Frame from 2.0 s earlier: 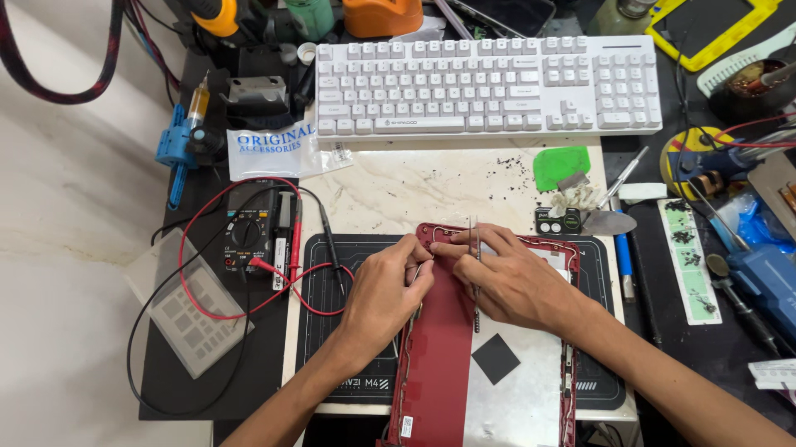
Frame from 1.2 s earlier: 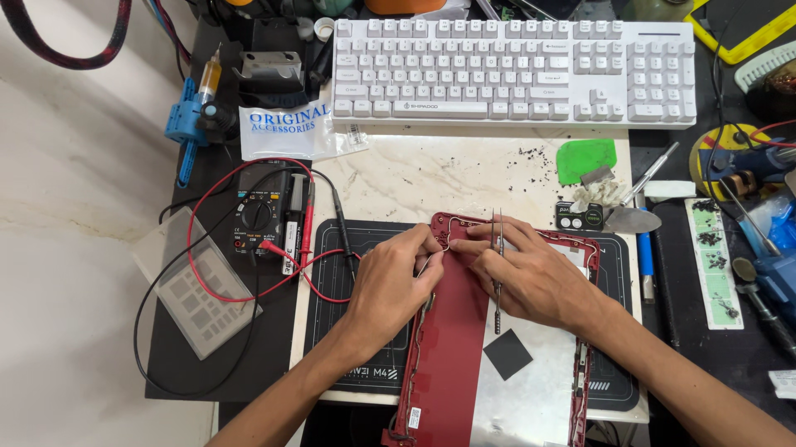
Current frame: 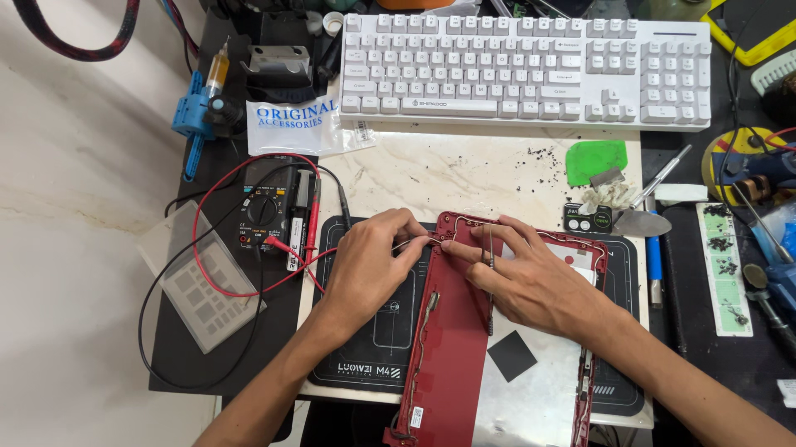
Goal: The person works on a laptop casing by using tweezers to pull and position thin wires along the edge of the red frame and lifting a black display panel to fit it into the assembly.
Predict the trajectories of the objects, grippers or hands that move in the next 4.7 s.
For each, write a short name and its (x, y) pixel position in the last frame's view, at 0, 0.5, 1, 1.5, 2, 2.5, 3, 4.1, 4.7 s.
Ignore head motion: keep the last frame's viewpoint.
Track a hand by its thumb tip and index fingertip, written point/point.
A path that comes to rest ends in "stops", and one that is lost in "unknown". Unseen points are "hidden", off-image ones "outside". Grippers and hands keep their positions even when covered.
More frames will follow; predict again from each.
red laptop casing: (502, 335) (503, 333) (504, 332) (503, 333) (506, 340) (511, 334) (511, 335) (507, 337) (514, 302)
metal tweezers: (489, 278) (485, 275) (484, 276) (482, 276) (526, 279) (662, 298) (662, 308) (664, 272) (674, 208)
left hand: (422, 241)/(418, 235) (421, 245)/(412, 243) (424, 247)/(412, 246) (428, 262)/(417, 254) (428, 272)/(420, 233) (442, 301)/(444, 257) (433, 291)/(439, 270) (431, 304)/(452, 308) (411, 288)/(428, 293)
right hand: (488, 285)/(485, 279) (483, 285)/(484, 277) (480, 282)/(482, 276) (478, 283)/(476, 273) (499, 281)/(514, 271) (609, 295)/(653, 297) (620, 305)/(654, 304) (621, 259)/(655, 264) (635, 226)/(665, 212)

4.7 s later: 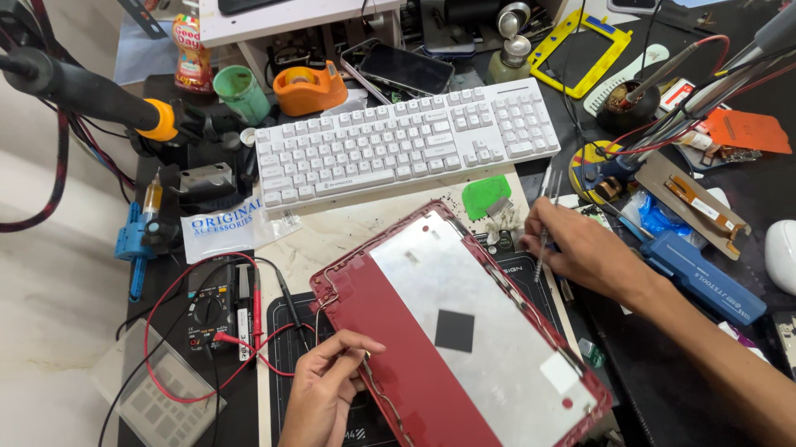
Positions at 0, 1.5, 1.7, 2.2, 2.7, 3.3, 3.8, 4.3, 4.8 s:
red laptop casing: (448, 335) (449, 299) (456, 295) (434, 273) stops
metal tweezers: (546, 223) (613, 261) (629, 307) (569, 251) stops
left hand: (359, 349)/(375, 349) (395, 307)/(395, 289) (418, 322)/(419, 288) (653, 397)/(672, 371) outside outside outside outside outside
right hand: (527, 245)/(542, 228) (614, 266)/(607, 263) (601, 285)/(617, 261) (689, 367)/(701, 330) outside outside outside unknown

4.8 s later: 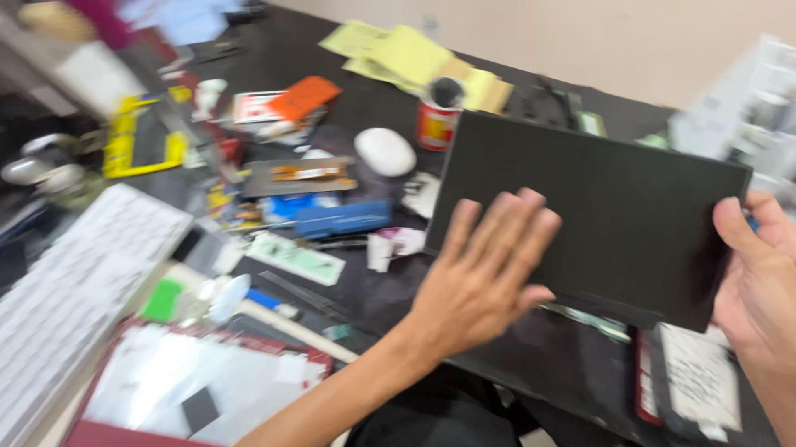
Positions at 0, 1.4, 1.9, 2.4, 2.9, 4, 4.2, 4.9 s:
red laptop casing: (193, 404) (193, 404) (193, 404) (193, 404) (193, 404) outside outside (233, 420)
black display panel: (585, 217) (364, 225) (243, 382) (248, 409) (257, 412) (285, 340) (283, 351) (282, 360)
left hand: (548, 294)/(540, 215) (268, 445)/(294, 393) outside outside outside outside outside outside
right hand: (727, 204)/(724, 198) (331, 285)/(326, 242) (279, 407)/(270, 387) (286, 368)/(247, 327) (273, 342)/(226, 291) (222, 374)/(199, 349) (212, 389)/(189, 365) (213, 390)/(190, 371)

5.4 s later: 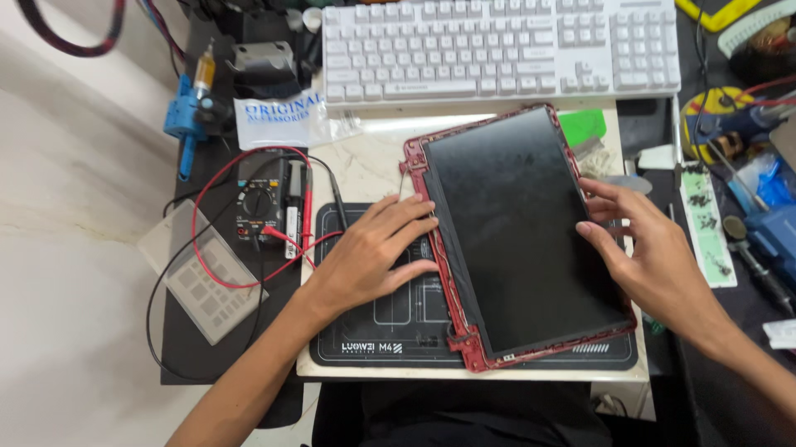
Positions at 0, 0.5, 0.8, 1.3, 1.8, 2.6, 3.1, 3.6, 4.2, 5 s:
red laptop casing: (512, 238) (518, 231) (514, 227) (522, 231) (532, 251) (511, 248) (522, 243) (538, 195) (521, 198) (527, 207)
black display panel: (522, 231) (517, 229) (510, 225) (516, 229) (525, 246) (502, 246) (503, 238) (511, 188) (500, 192) (508, 197)
left hand: (434, 271)/(432, 223) (434, 268)/(434, 219) (434, 267)/(444, 231) (433, 275)/(445, 231) (475, 187)/(468, 145) (477, 128)/(466, 114) (399, 161)/(385, 145) (406, 203)/(361, 127) (407, 211)/(369, 130) (435, 197)/(409, 131)
right hand: (582, 231)/(583, 182) (585, 244)/(586, 195) (565, 283)/(565, 231) (588, 284)/(587, 244) (593, 364)/(576, 346) (552, 369)/(548, 352) (600, 340)/(607, 307) (632, 169)/(638, 131) (605, 164)/(621, 124) (623, 177)/(626, 140)

